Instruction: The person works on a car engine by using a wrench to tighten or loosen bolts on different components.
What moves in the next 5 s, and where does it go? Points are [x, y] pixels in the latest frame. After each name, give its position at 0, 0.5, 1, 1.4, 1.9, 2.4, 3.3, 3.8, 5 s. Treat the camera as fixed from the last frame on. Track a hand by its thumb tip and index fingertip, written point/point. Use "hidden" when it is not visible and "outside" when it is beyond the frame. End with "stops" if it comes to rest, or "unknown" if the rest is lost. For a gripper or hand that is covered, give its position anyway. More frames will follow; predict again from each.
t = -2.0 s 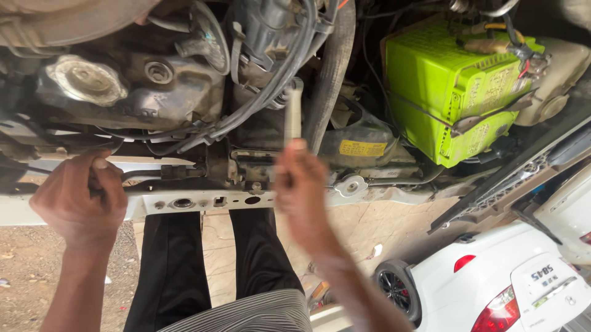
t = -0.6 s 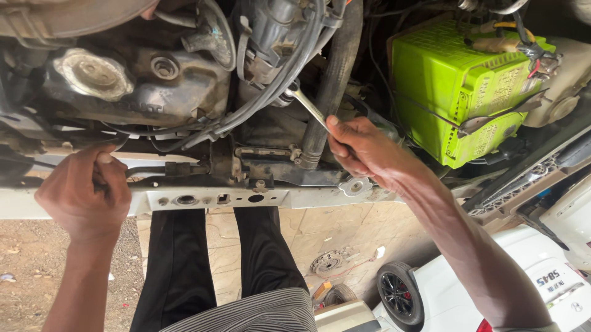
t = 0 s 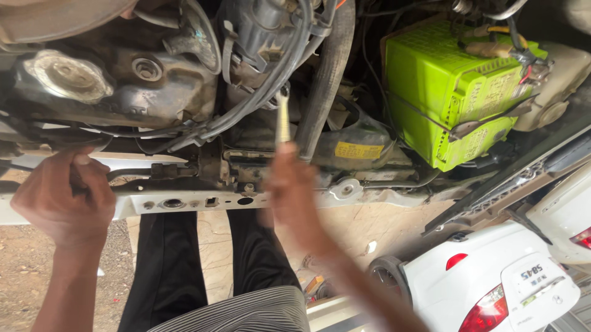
silver combination wrench: [284, 134] [317, 135] [314, 113] [313, 111] [309, 123] [294, 132] [301, 128] [303, 121] [298, 116]
left hand: [76, 149]/[89, 153] [82, 154]/[91, 152] [80, 150]/[90, 153] [82, 150]/[90, 151] [78, 151]/[91, 152] [80, 158]/[92, 161] [83, 160]/[94, 159] [90, 154]/[96, 158] [79, 159]/[87, 161]
right hand: [285, 145]/[273, 180] [330, 142]/[338, 176] [326, 107]/[352, 140] [327, 109]/[354, 138] [323, 125]/[340, 164] [307, 141]/[310, 185] [309, 132]/[328, 168] [308, 127]/[324, 163] [306, 114]/[325, 150]

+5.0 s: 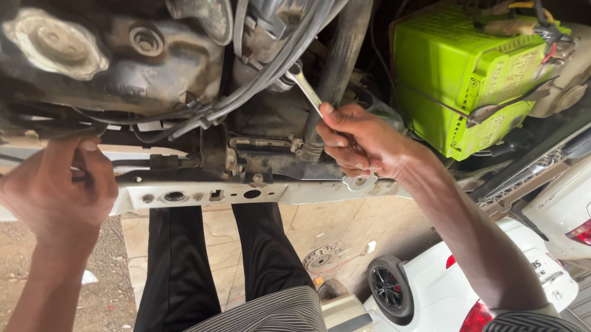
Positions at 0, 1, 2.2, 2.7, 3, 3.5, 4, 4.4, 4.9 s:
silver combination wrench: [319, 106] [316, 105] [306, 129] [304, 128] [327, 163] [319, 156] [326, 146] [328, 161] [289, 232]
left hand: [81, 145]/[90, 148] [77, 144]/[86, 151] [87, 146]/[90, 156] [81, 160]/[84, 175] [71, 163]/[70, 174] [53, 175]/[64, 173] [66, 177]/[73, 179] [69, 171]/[76, 177] [82, 163]/[85, 175]
right hand: [328, 104]/[345, 144] [329, 106]/[353, 154] [317, 133]/[334, 176] [318, 127]/[334, 175] [344, 167]/[379, 171] [328, 162]/[360, 158] [338, 154]/[377, 148] [344, 169]/[377, 167] [303, 236]/[309, 269]

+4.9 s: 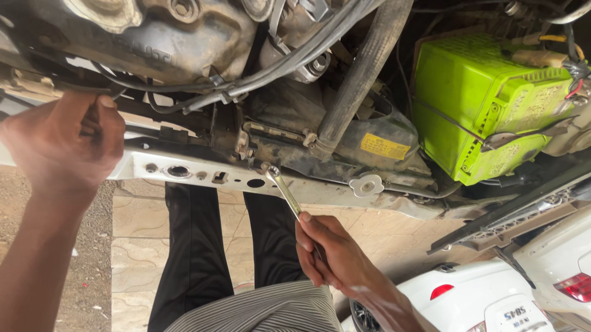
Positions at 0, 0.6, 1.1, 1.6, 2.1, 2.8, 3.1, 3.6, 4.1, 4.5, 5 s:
silver combination wrench: [295, 207] [292, 194] [257, 196] [291, 179] [257, 194] [253, 191] [220, 213] [346, 239] [302, 215] [266, 181] [273, 174]
left hand: [100, 97]/[99, 111] [97, 87]/[96, 102] [95, 81]/[93, 104] [87, 79]/[89, 91] [85, 71]/[83, 90] [81, 76]/[85, 90] [78, 76]/[79, 91] [82, 75]/[83, 92] [67, 71]/[74, 92] [65, 57]/[70, 78] [66, 53]/[67, 77]
right hand: [309, 212]/[310, 247] [307, 197]/[319, 233] [258, 203]/[247, 236] [306, 182]/[305, 206] [258, 202]/[244, 226] [259, 205]/[245, 231] [228, 230]/[199, 242] [325, 245]/[312, 240] [302, 226]/[274, 225] [273, 200]/[254, 193] [284, 199]/[279, 179]

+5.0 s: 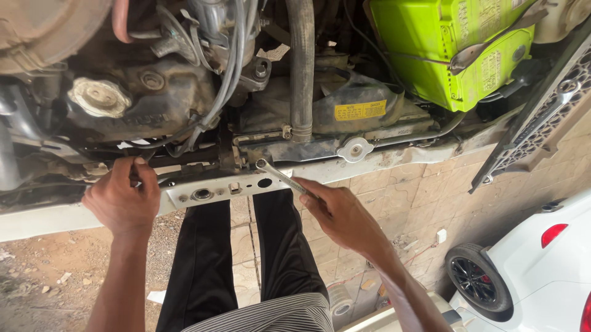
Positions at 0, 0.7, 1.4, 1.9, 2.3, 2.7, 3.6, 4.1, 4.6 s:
silver combination wrench: [289, 182] [266, 204] [299, 165] [293, 157] [289, 159] [290, 160] [265, 108] [270, 102] [279, 102]
right hand: [303, 198]/[297, 184] [270, 216]/[265, 236] [305, 176]/[292, 191] [300, 166]/[289, 185] [298, 169]/[285, 188] [298, 171]/[286, 190] [274, 120]/[259, 140] [279, 115]/[268, 141] [290, 109]/[295, 140]

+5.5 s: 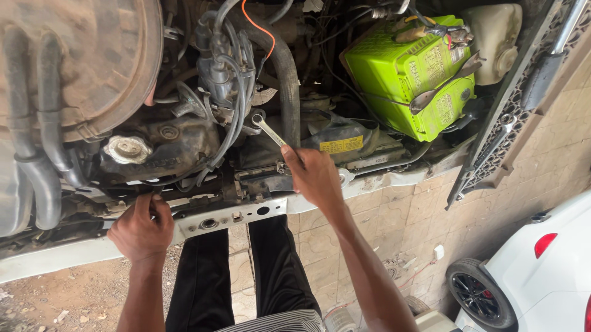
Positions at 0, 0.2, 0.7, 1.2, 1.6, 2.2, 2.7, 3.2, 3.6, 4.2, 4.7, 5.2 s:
silver combination wrench: [278, 140] [281, 137] [280, 142] [282, 148] [281, 140] [281, 140] [282, 138] [271, 146] [262, 165] [177, 186] [171, 177] [182, 208]
right hand: [284, 148]/[292, 172] [288, 144]/[295, 155] [290, 149]/[288, 168] [290, 155]/[291, 175] [290, 146]/[290, 159] [287, 147]/[293, 174] [287, 140]/[305, 166] [281, 149]/[290, 178] [278, 186]/[267, 196] [174, 202]/[176, 189] [170, 191]/[167, 188] [195, 218]/[188, 221]

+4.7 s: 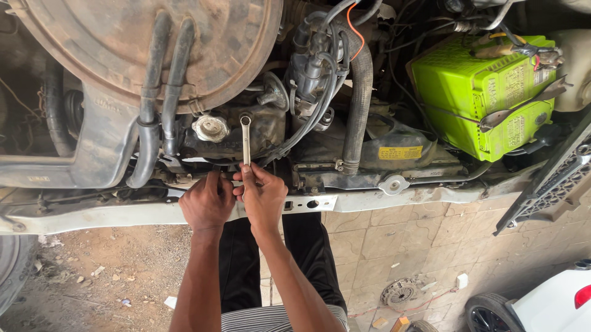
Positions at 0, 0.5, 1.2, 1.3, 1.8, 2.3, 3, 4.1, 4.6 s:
silver combination wrench: [247, 153] [259, 184] [372, 135] [364, 135] [361, 137] [361, 137] [359, 134] [402, 135] [551, 79]
left hand: [222, 175]/[219, 179] [221, 172]/[221, 174] [226, 171]/[227, 176] [227, 170]/[227, 176] [227, 167]/[229, 173] [227, 168]/[228, 174] [230, 170]/[231, 176] [218, 173]/[219, 176] [216, 172]/[218, 173]
right hand: [245, 166]/[241, 163] [270, 195]/[262, 197] [380, 154]/[378, 138] [372, 152]/[372, 136] [367, 156]/[364, 141] [368, 154]/[365, 138] [369, 147]/[363, 144] [414, 147]/[399, 137] [560, 95]/[533, 82]

